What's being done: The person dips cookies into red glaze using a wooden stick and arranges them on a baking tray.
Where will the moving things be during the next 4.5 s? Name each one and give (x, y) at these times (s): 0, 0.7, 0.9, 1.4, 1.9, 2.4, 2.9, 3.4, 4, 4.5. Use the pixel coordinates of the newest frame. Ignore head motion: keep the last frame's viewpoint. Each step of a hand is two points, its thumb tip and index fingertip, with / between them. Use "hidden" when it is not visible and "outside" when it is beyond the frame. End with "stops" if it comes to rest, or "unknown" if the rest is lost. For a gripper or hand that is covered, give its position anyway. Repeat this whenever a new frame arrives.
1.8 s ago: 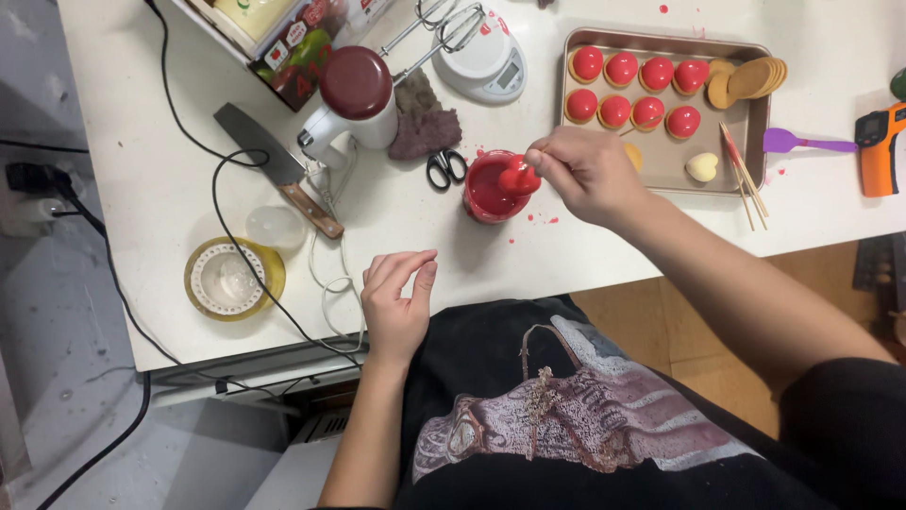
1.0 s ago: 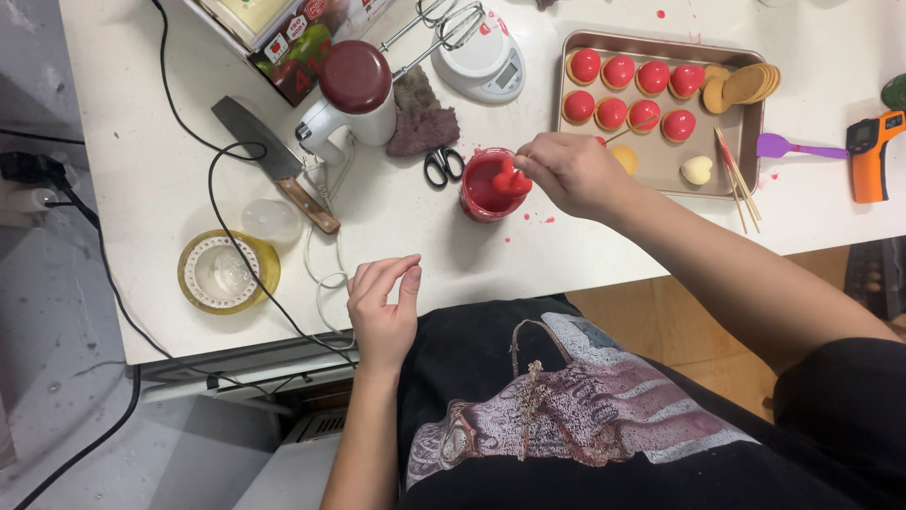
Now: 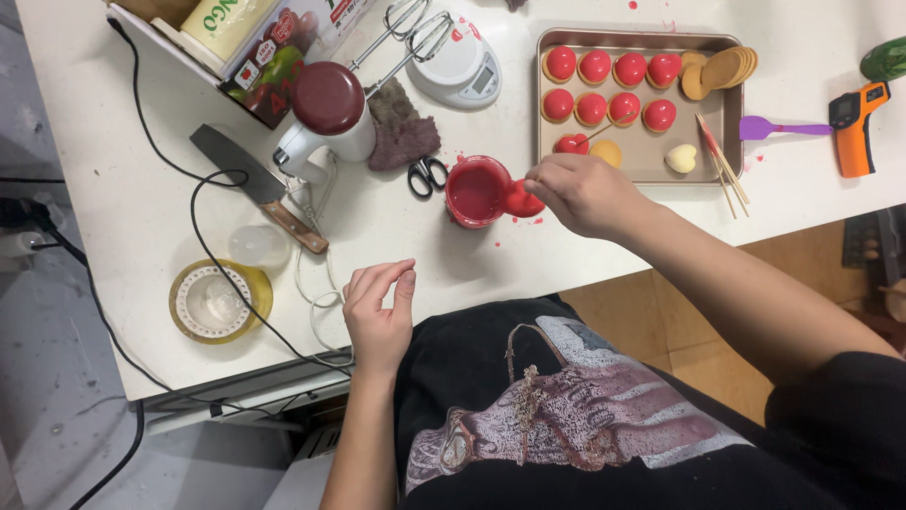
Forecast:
red glazed heart-shaped cookie: (522, 200) (497, 187) (498, 190) (505, 193) (531, 197) (562, 183) (491, 185) stops
thin wooden stick: (531, 188) (516, 179) (514, 185) (519, 191) (545, 191) (603, 172) (526, 174) (523, 173) (532, 164) (526, 161)
right hand: (530, 192)/(533, 188) (527, 174)/(528, 178) (517, 184)/(518, 183) (521, 192)/(521, 187) (548, 190)/(550, 186) (638, 150)/(627, 172) (544, 165)/(537, 175) (553, 157)/(540, 171) (557, 143)/(548, 155) (535, 142)/(541, 155)

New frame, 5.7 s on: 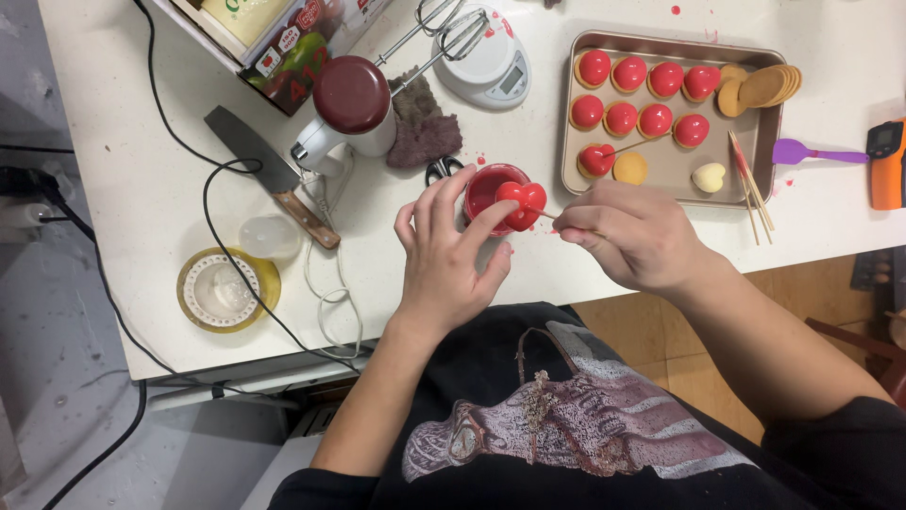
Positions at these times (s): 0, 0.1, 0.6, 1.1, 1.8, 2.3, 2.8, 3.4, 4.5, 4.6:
red glazed heart-shaped cookie: (521, 204) (520, 206) (522, 206) (521, 197) (512, 192) (510, 189) (514, 186) (512, 197) (548, 206) (550, 205)
thin wooden stick: (549, 217) (549, 217) (551, 216) (554, 198) (546, 203) (546, 191) (569, 171) (545, 189) (574, 204) (578, 204)
left hand: (507, 251)/(511, 201) (507, 250)/(512, 200) (492, 243)/(489, 195) (459, 243)/(450, 225) (464, 247)/(452, 240) (456, 254)/(445, 248) (456, 255)/(445, 249) (451, 259)/(441, 253) stops
right hand: (563, 234)/(565, 224) (561, 235)/(565, 224) (564, 231)/(567, 224) (573, 199)/(573, 199) (571, 221)/(566, 210) (574, 195)/(570, 191) (635, 155)/(615, 160) (565, 181)/(559, 188) (588, 205)/(589, 203) (600, 199)/(598, 203)

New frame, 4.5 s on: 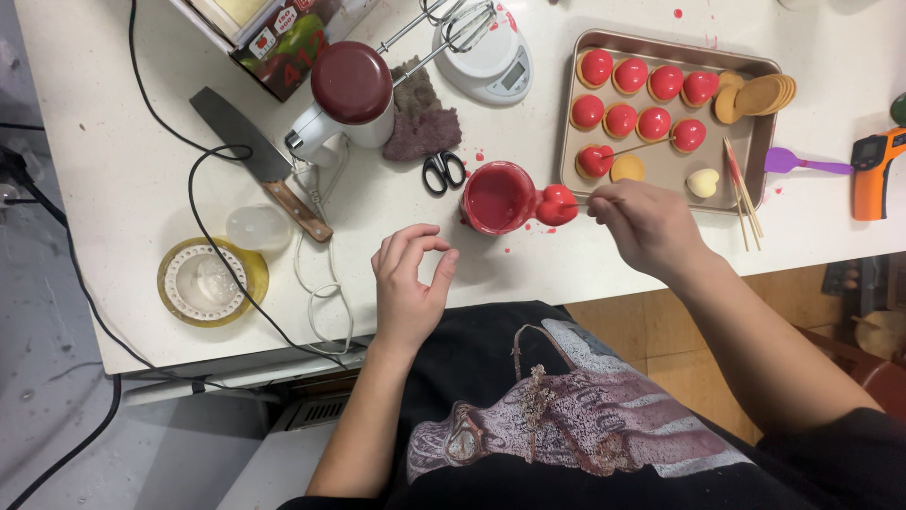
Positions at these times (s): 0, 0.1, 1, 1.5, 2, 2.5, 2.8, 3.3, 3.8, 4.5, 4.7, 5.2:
red glazed heart-shaped cookie: (555, 205) (557, 204) (520, 203) (522, 209) (527, 211) (534, 216) (540, 219) (564, 220) (531, 201) (568, 215) (579, 212) (536, 196)
thin wooden stick: (582, 204) (585, 204) (539, 204) (541, 209) (545, 210) (554, 213) (562, 215) (594, 214) (555, 199) (591, 215) (612, 210) (557, 193)
right hand: (596, 205)/(597, 203) (608, 199)/(606, 204) (560, 220)/(552, 207) (559, 223)/(551, 212) (568, 219)/(561, 207) (577, 218)/(571, 210) (585, 222)/(579, 213) (629, 220)/(614, 210) (577, 206)/(570, 198) (619, 222)/(610, 214) (647, 215)/(636, 208) (581, 196)/(572, 188)

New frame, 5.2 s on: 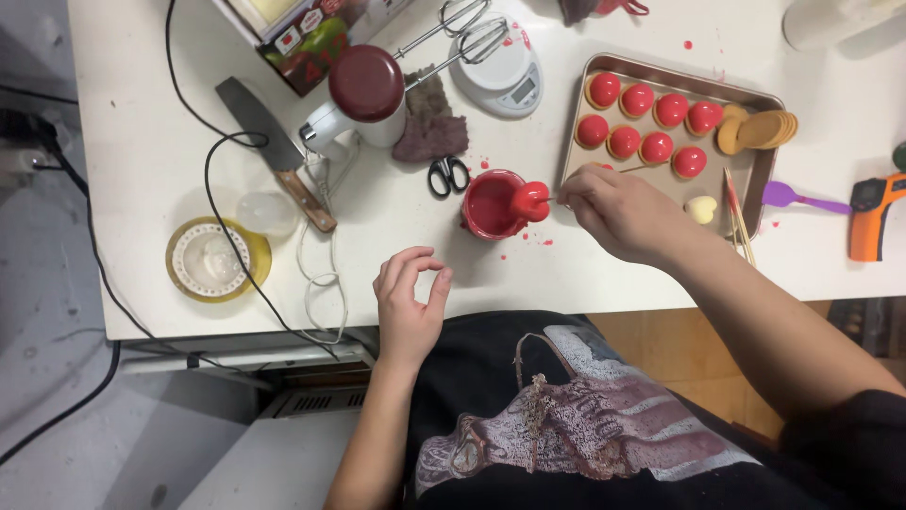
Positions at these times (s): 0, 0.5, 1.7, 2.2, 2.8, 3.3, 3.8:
red glazed heart-shaped cookie: (531, 201) (543, 211) (723, 237) (684, 188) (637, 197) (630, 197) (629, 199)
thin wooden stick: (552, 200) (564, 208) (770, 243) (710, 189) (652, 199) (642, 201) (642, 201)
left hand: (448, 272)/(438, 266) (443, 270)/(434, 265) (579, 297)/(572, 287) (637, 253)/(613, 213) (611, 271)/(599, 255) stops
right hand: (574, 204)/(567, 196) (586, 212)/(581, 204) (819, 254)/(804, 246) (737, 198)/(730, 190) (666, 208)/(661, 200) (655, 210)/(652, 201) (651, 212)/(648, 202)

